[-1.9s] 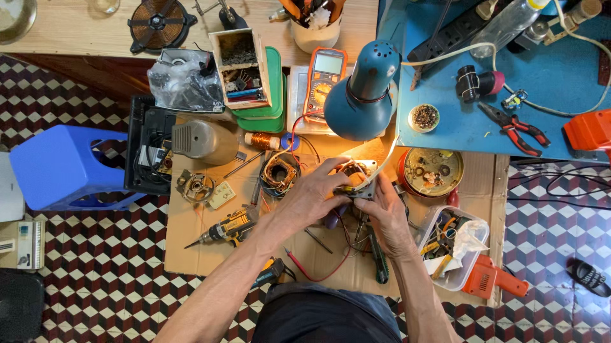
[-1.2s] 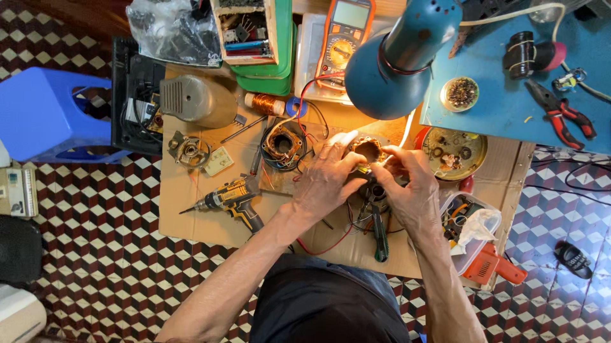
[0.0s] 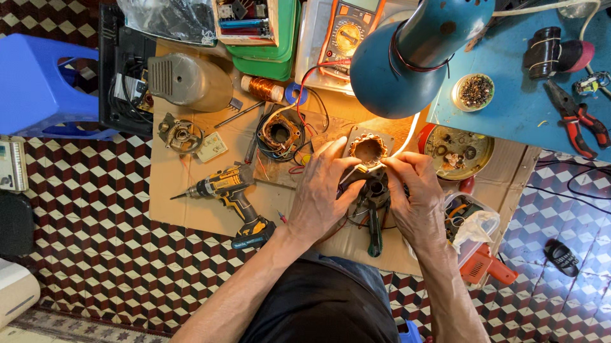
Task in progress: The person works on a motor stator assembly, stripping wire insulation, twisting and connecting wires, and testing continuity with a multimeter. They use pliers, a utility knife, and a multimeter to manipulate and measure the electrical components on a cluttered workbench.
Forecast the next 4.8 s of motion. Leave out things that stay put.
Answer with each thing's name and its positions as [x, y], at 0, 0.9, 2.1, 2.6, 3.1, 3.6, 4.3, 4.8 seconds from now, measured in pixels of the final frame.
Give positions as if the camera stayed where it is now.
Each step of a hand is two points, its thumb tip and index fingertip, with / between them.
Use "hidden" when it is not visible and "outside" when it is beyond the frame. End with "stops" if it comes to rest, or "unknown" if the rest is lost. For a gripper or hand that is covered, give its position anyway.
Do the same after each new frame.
left hand: [360, 184]/[352, 157] [361, 179]/[358, 161] [365, 179]/[362, 163] [361, 182]/[366, 169] [360, 182]/[365, 168] [361, 183]/[364, 169] [365, 186]/[357, 160] [365, 176]/[360, 160]
right hand: [388, 172]/[389, 160] [383, 193]/[376, 170] [402, 192]/[396, 175] [388, 196]/[382, 172] [384, 196]/[378, 170] [388, 194]/[376, 170] [411, 199]/[406, 176] [389, 218]/[389, 199]

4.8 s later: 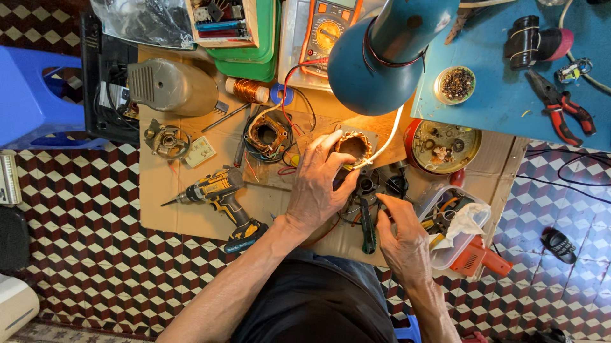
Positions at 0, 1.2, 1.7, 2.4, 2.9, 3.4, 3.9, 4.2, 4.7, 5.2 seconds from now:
right hand: [382, 214]/[381, 195] [388, 211]/[388, 189] [388, 212]/[388, 190] [388, 213]/[387, 191] [369, 193]/[369, 166] [368, 195]/[365, 166] [366, 195]/[359, 165] [367, 194]/[359, 164] [380, 192]/[377, 163] [389, 244]/[392, 223]

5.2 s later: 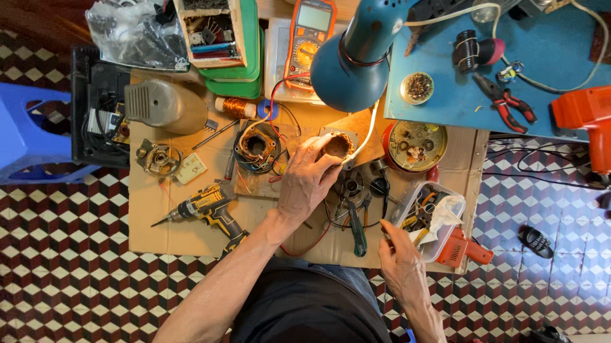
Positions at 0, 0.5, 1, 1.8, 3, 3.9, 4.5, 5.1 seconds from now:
motor stator with copper windings and white lead: [337, 147] [337, 143] [320, 123] stops
left hand: [340, 169]/[336, 161] [343, 170]/[338, 149] [322, 213]/[335, 212] [294, 245]/[313, 239] [261, 183]/[272, 191] [309, 188]/[306, 211] outside outside
right hand: [385, 240]/[384, 220] [397, 257]/[399, 234] [450, 212]/[442, 217] [387, 232]/[385, 207] [336, 230]/[344, 205] [355, 192]/[351, 184] [347, 110]/[351, 76] [346, 112]/[347, 89]

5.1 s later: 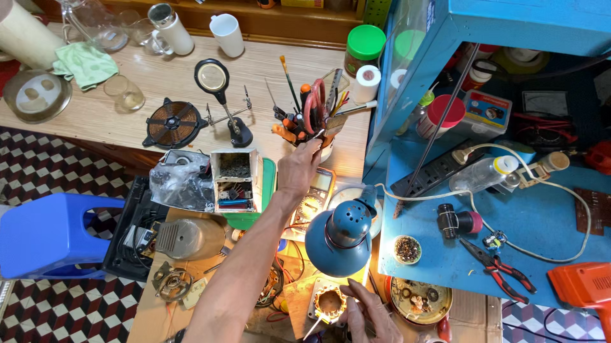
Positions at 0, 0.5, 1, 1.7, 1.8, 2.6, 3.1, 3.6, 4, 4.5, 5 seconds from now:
motor stator with copper windings and white lead: [329, 302] [329, 302] [329, 302] [329, 302] [329, 302] [330, 297] [329, 317] [329, 321] [328, 320] [329, 325] [327, 312]
thin white cable tie: hidden hidden [302, 168] outside [360, 338] [358, 342] outside outside outside outside [329, 313]
left hand: [321, 153]/[318, 143] [324, 148]/[324, 150] [314, 162]/[307, 160] outside outside/[316, 335] [330, 322]/[321, 282] outside/[331, 300] outside/[333, 316] outside/[331, 313] outside/[330, 313] [338, 329]/[317, 293]
right hand: [352, 301]/[354, 280] [366, 312]/[367, 291] [380, 335]/[380, 315] outside outside outside outside outside outside outside [343, 331]/[339, 334]

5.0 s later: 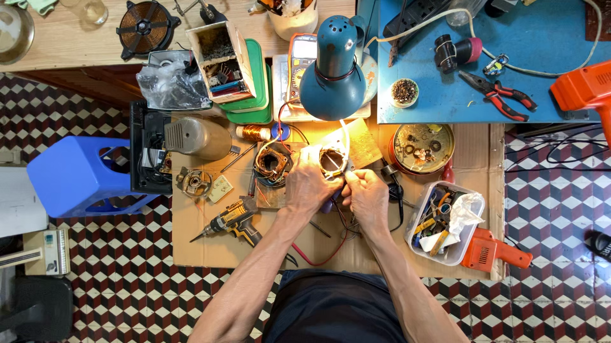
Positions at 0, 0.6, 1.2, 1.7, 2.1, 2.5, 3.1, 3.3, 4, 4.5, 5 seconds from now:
thin white cable tie: [333, 162] [334, 161] [341, 167] [346, 167] stops
left hand: [343, 173]/[320, 148] [326, 177]/[305, 160] [333, 155]/[335, 157] [344, 167]/[342, 161] [342, 166]/[340, 162] [336, 165]/[344, 160] [337, 168]/[339, 164] [341, 168]/[342, 164] [340, 171]/[339, 169] [342, 172]/[342, 168] [345, 172]/[346, 166]
right hand: [349, 172]/[346, 178] [355, 175]/[351, 174] [350, 176]/[349, 172] [356, 171]/[349, 166] stops

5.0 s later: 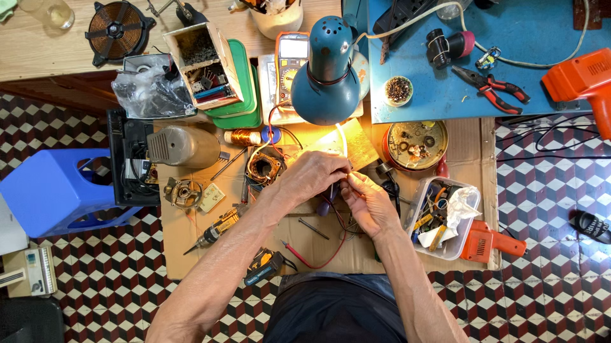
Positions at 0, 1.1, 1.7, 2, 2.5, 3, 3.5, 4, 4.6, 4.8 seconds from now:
left hand: [345, 179]/[346, 172] [347, 176]/[348, 171] [348, 175]/[344, 168] [350, 190]/[336, 169] [347, 182]/[340, 174] [347, 187]/[341, 181] [346, 185]/[339, 175] [344, 182]/[337, 175] stops
right hand: [355, 176]/[350, 172] [357, 172]/[355, 174] [368, 180]/[366, 179] [363, 174]/[361, 171] [357, 177]/[357, 180] [353, 174]/[351, 177] [356, 177]/[356, 180] [356, 174]/[355, 181] [354, 169]/[355, 175] [354, 169]/[355, 175]

